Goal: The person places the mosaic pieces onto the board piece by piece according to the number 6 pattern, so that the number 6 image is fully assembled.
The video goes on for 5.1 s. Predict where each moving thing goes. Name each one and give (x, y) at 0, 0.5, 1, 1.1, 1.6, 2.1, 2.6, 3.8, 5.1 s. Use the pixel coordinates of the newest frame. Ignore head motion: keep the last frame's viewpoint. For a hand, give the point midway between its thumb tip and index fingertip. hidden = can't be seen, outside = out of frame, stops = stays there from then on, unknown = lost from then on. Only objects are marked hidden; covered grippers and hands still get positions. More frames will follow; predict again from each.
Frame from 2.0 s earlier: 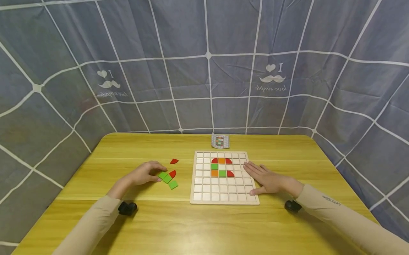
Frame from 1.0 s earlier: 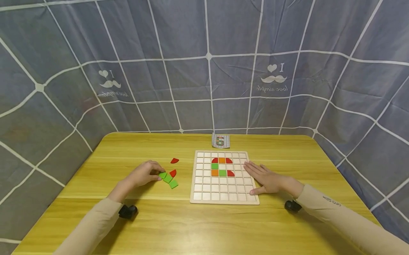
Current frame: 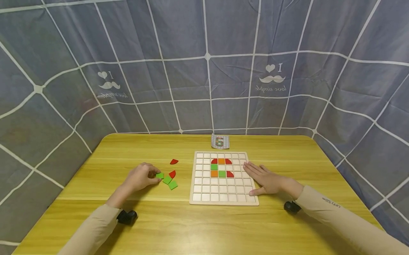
green square tile: (160, 176) (161, 171) (177, 169) (180, 170) (202, 170) (219, 172) (228, 178) (230, 181) (231, 181)
left hand: (158, 177) (159, 172) (175, 171) (179, 171) (201, 173) (217, 174) (227, 179) stops

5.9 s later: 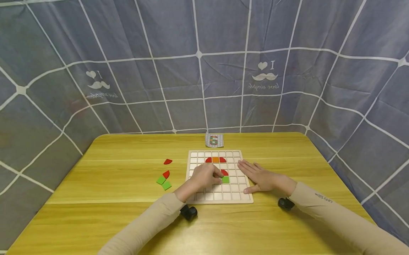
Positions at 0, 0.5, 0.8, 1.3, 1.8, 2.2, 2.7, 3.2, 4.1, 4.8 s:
red quarter-circle tile: (166, 174) (166, 174) (166, 174) (166, 174) (166, 174) (166, 174) (166, 174) (166, 174) (167, 173) (183, 171)
left hand: (221, 180) (221, 180) (221, 180) (206, 171) (181, 163) (169, 163) (166, 175) (165, 176) (166, 176) (183, 173)

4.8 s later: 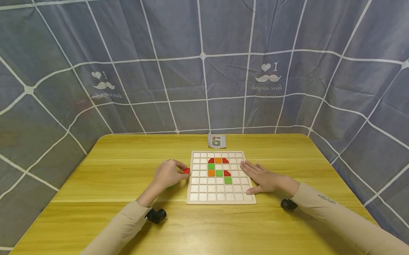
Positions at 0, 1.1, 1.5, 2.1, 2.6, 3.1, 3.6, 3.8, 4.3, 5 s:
red quarter-circle tile: (187, 171) (226, 185) (231, 187) stops
left hand: (186, 173) (225, 187) (230, 190) (229, 189) (228, 189) (228, 188) (219, 182) (212, 179) (191, 174) (166, 178)

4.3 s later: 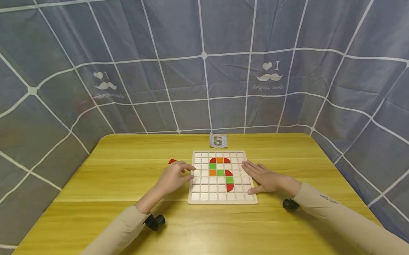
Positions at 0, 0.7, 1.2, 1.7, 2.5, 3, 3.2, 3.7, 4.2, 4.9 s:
green square tile: (165, 180) (165, 180) (165, 180) (165, 180) (165, 180) (165, 180) (164, 179) (172, 176) (190, 174) (214, 181)
left hand: (193, 174) (168, 177) (164, 180) (163, 181) (163, 182) (163, 182) (163, 181) (170, 178) (189, 177) (213, 183)

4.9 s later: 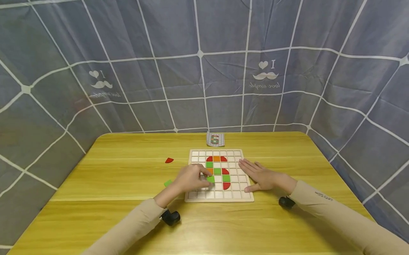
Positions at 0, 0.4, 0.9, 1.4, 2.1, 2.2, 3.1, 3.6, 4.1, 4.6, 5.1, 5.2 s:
green square tile: (211, 179) (216, 185) stops
left hand: (210, 182) (215, 186) (217, 187) (218, 187) (218, 187) (217, 187) (187, 164) (169, 159) (167, 160) (170, 160) stops

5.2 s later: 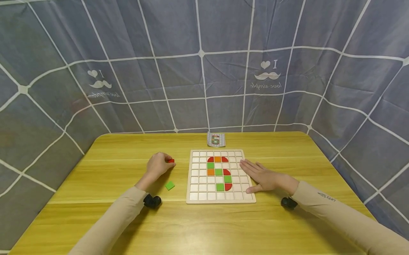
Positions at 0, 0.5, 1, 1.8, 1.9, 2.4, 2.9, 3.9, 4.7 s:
red quarter-circle tile: (171, 161) (171, 161) (171, 161) (178, 163) (181, 164) (195, 172) (204, 182) (212, 186) (213, 186)
left hand: (171, 162) (171, 162) (171, 163) (179, 165) (181, 166) (194, 174) (205, 184) (212, 188) (210, 187)

